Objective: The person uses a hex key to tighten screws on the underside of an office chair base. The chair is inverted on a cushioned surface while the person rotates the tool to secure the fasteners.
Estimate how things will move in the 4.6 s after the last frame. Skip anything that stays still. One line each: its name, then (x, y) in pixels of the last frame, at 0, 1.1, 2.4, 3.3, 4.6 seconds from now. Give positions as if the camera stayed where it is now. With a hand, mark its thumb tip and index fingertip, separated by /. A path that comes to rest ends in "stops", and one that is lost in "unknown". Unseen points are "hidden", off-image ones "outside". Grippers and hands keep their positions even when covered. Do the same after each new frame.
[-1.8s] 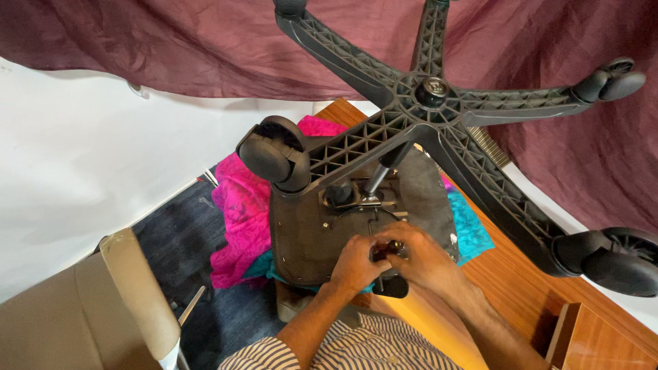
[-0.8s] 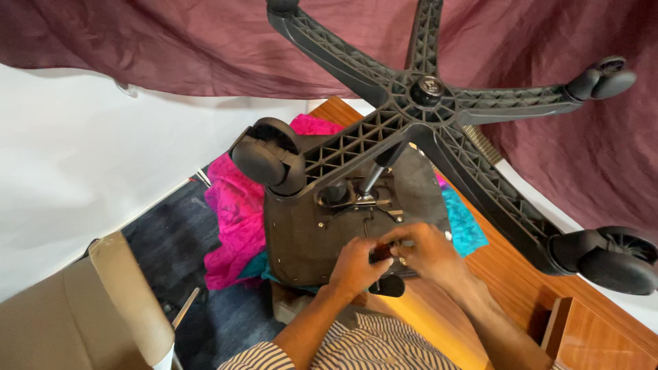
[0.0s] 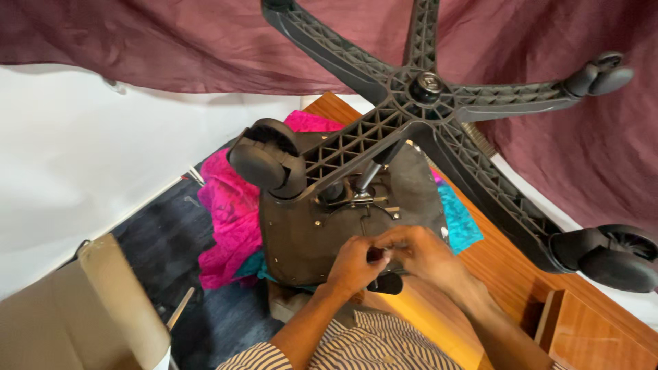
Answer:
right hand: (377, 252)/(372, 238) (385, 247)/(398, 250) (379, 255)/(377, 236) (383, 254)/(394, 249) (383, 253)/(389, 246)

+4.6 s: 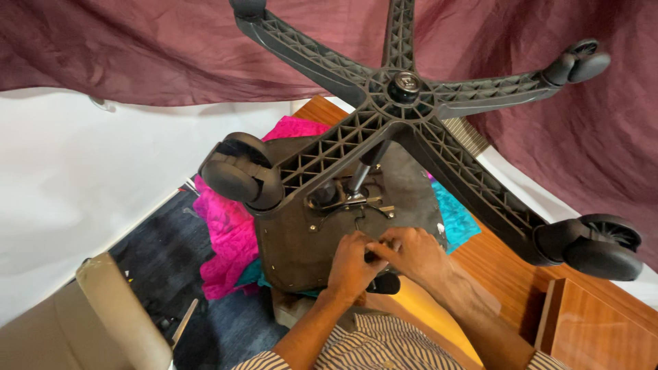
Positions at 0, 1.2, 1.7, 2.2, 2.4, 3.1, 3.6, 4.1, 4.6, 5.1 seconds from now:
left hand: (383, 260)/(377, 247) (382, 257)/(373, 246) (379, 257)/(376, 240) (374, 255)/(369, 245) (373, 257)/(366, 245) (369, 261)/(366, 257) (374, 259)/(372, 250) (370, 263)/(369, 250) (374, 261)/(375, 252) (378, 262)/(376, 250)
right hand: (379, 252)/(385, 245) (379, 253)/(385, 242) (375, 251)/(373, 237) (375, 255)/(366, 232) (374, 256)/(366, 238) (363, 254)/(357, 240) (364, 256)/(364, 240) (366, 259)/(361, 244) (370, 260)/(362, 244) (381, 261)/(375, 249)

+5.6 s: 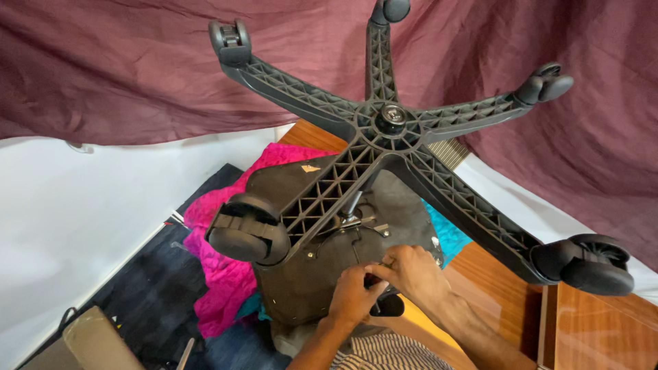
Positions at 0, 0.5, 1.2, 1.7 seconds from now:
right hand: (371, 270)/(388, 270) (373, 279)/(377, 269) (376, 277)/(385, 271) (372, 284)/(375, 270)

